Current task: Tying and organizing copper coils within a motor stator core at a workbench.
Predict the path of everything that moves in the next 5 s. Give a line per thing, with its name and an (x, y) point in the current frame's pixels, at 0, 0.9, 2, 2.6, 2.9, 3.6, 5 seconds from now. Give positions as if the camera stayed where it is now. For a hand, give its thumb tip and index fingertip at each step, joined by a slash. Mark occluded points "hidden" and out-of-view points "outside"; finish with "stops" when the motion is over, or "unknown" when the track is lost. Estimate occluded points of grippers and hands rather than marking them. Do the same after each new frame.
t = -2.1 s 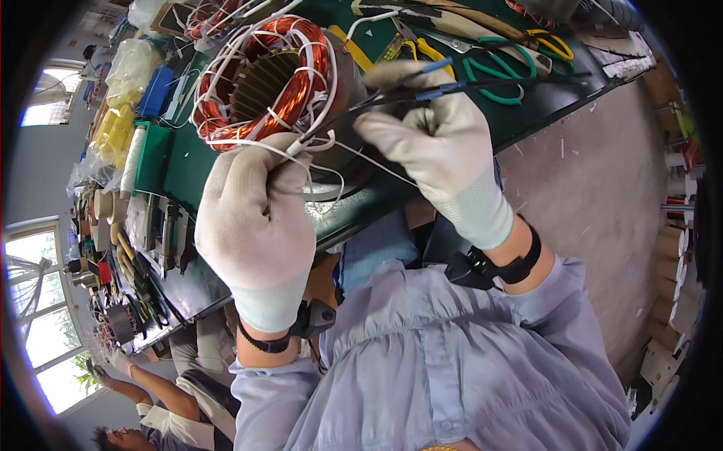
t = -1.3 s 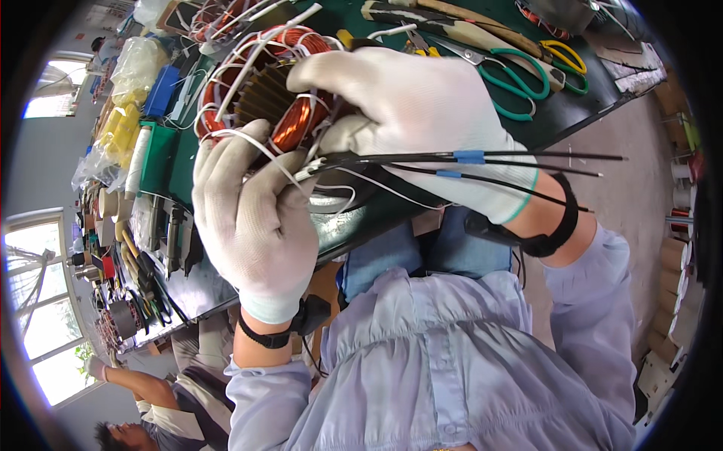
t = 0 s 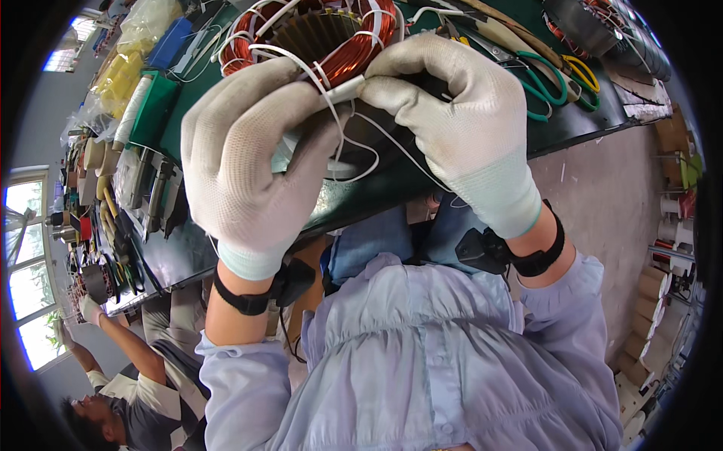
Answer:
motor stator with copper coils and lead wires: (316, 56) (320, 57) (317, 56) (317, 57) (300, 63) (318, 54) (314, 35)
white lacing string: (390, 141) (430, 187) (316, 131) (387, 174) (392, 176) (391, 156) (395, 149)
left hand: (320, 112)/(310, 85) (330, 106)/(323, 114) (349, 139)/(320, 127) (351, 122)/(339, 108) (343, 115)/(327, 108) (330, 114)/(324, 114) (338, 110)/(326, 95)
right hand: (372, 88)/(373, 75) (500, 309)/(496, 305) (366, 159)/(343, 130) (370, 45)/(369, 18) (428, 44)/(417, 26) (427, 203)/(398, 205) (414, 42)/(390, 15)

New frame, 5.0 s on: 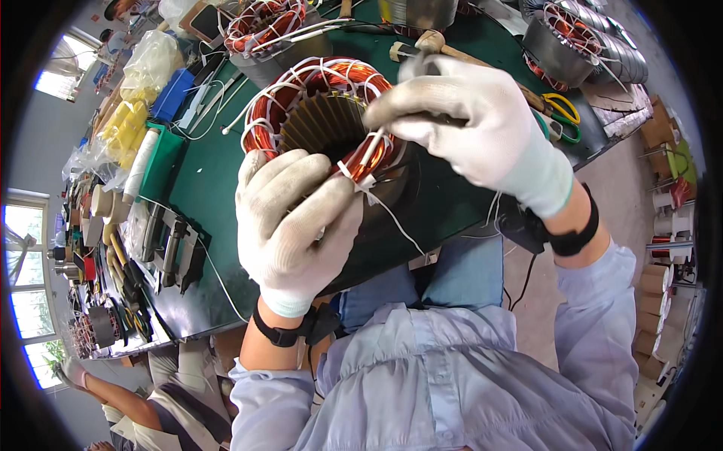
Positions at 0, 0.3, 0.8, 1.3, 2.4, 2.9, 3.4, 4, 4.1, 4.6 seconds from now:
motor stator with copper coils and lead wires: (328, 126) (342, 134) (339, 140) (333, 145) (345, 154) (398, 154) (357, 157) (381, 151) (381, 151) (334, 138)
white lacing string: (401, 228) (378, 221) (383, 217) (386, 229) (369, 197) (415, 247) (408, 274) (469, 245) (476, 256) (373, 210)
left hand: (349, 191)/(343, 187) (344, 180)/(336, 173) (341, 186)/(340, 181) (345, 198)/(313, 140) (334, 133)/(332, 82) (306, 176)/(347, 151) (332, 193)/(362, 175) (362, 210)/(377, 202) (410, 264)/(419, 257) (345, 204)/(336, 173)
right hand: (414, 132)/(393, 108) (400, 262)/(383, 251) (447, 217)/(415, 241) (466, 279)/(423, 284) (388, 218)/(352, 240) (462, 286)/(443, 227) (611, 318)/(619, 298) (567, 270)/(561, 260) (544, 256)/(530, 240) (403, 289)/(397, 283)

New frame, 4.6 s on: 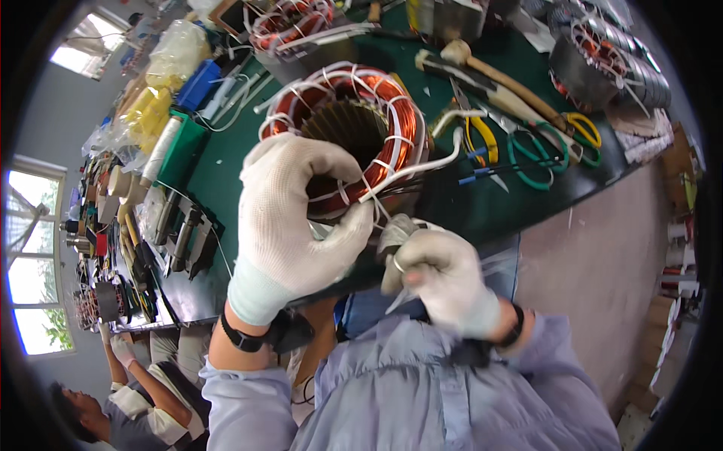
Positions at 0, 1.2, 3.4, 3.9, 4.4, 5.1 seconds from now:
motor stator with copper coils and lead wires: (352, 141) (391, 153) (389, 167) (354, 129) (370, 142) (394, 146)
white lacing string: (384, 214) (469, 220) (478, 231) (413, 269) (404, 221) (450, 250)
left hand: (359, 206)/(353, 175) (381, 179)/(347, 158) (375, 245)/(397, 225) (359, 207)/(363, 169) (371, 186)/(347, 165) (391, 170)/(359, 158)
right hand: (404, 293)/(401, 288) (593, 248)/(577, 241) (578, 256)/(571, 237) (452, 300)/(401, 308) (448, 244)/(430, 244) (559, 286)/(536, 294)

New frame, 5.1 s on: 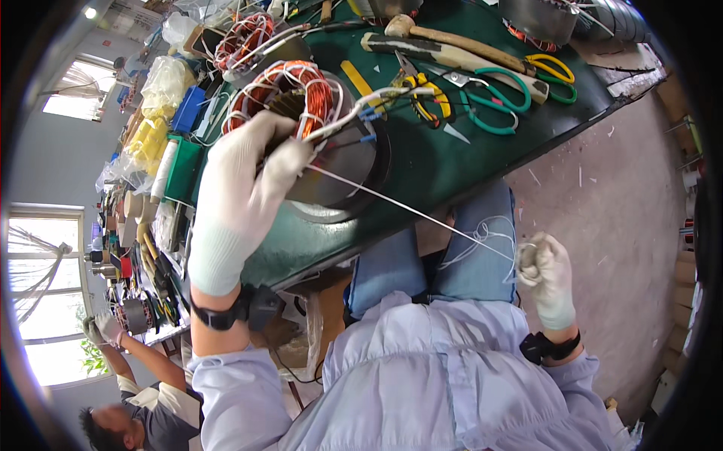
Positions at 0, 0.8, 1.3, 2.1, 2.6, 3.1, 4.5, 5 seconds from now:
motor stator with copper coils and lead wires: (305, 124) (295, 137) (298, 139) (305, 133) (311, 158) (299, 170) (297, 143) (313, 137)
white lacing string: (424, 215) (406, 221) (358, 198) (298, 175) (471, 199) (451, 201) (342, 222) (438, 206)
left hand: (306, 144)/(288, 142) (211, 193)/(228, 174) (260, 121)/(259, 92) (257, 134)/(276, 120) (284, 180)/(297, 163) (201, 161)/(217, 140) (292, 165)/(280, 155) (294, 162)/(284, 151)
right hand: (550, 238)/(529, 250) (533, 247)/(504, 258) (345, 259)/(326, 257) (314, 194)/(325, 217) (631, 308)/(632, 288) (654, 308)/(656, 285) (372, 262)/(366, 271) (604, 249)/(587, 253)

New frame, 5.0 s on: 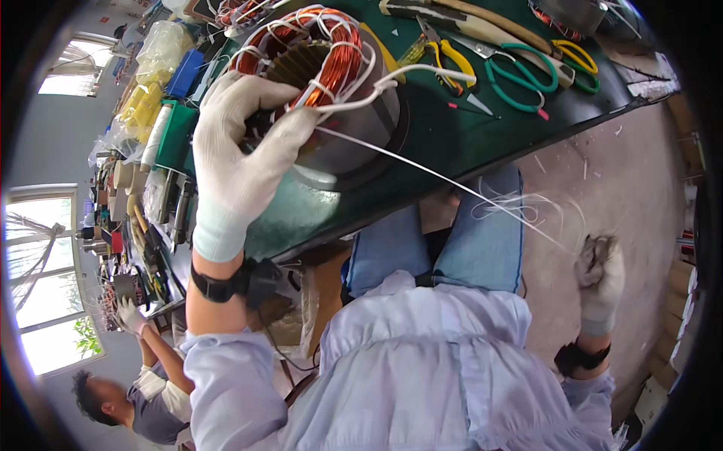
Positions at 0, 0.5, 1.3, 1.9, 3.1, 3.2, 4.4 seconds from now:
motor stator with copper coils and lead wires: (322, 90) (310, 81) (293, 89) (297, 90) (307, 73) (302, 75) (273, 93)
white lacing string: (446, 180) (361, 168) (486, 207) (415, 199) (415, 199) (415, 199) (328, 186)
left hand: (300, 115)/(287, 105) (330, 120)/(299, 110) (395, 164)/(386, 123) (324, 229)/(339, 211) (308, 100)/(289, 52) (316, 99)/(295, 58) (277, 147)/(284, 88)
right hand: (616, 240)/(598, 243) (410, 189)/(400, 195) (606, 212)/(587, 210) (439, 113)/(403, 136) (421, 87)/(424, 76) (392, 87)/(401, 76) (356, 86)/(355, 75)

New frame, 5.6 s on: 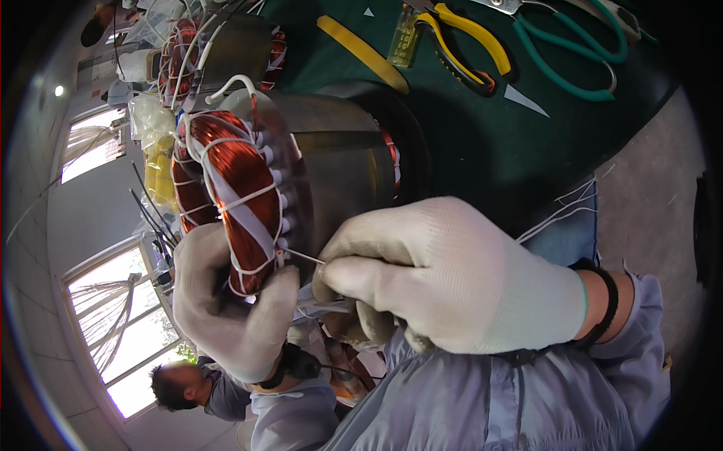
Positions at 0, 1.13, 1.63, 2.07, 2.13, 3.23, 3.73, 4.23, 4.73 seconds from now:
motor stator with copper coils and lead wires: (271, 186) (261, 185) (252, 202) (246, 210) (247, 216) (255, 190) (251, 195) (256, 190) (259, 180)
white lacing string: (554, 220) (499, 269) stops
short white insulating sleeve: hidden hidden hidden hidden hidden hidden (170, 82) (203, 120) (386, 172)
left hand: (263, 272)/(229, 214) (320, 302)/(304, 278) (345, 331)/(338, 297) (335, 323)/(328, 303) (330, 325)/(324, 307) (354, 310)/(349, 303) (371, 320)/(367, 314) (375, 310)/(372, 299) (395, 284)/(396, 267)
right hand: (339, 283)/(338, 291) (432, 252)/(424, 224) (364, 285)/(365, 252) (326, 321)/(323, 294) (322, 320)/(317, 295) (364, 264)/(356, 213) (156, 95)/(193, 57) (143, 111)/(184, 123) (385, 153)/(382, 189)

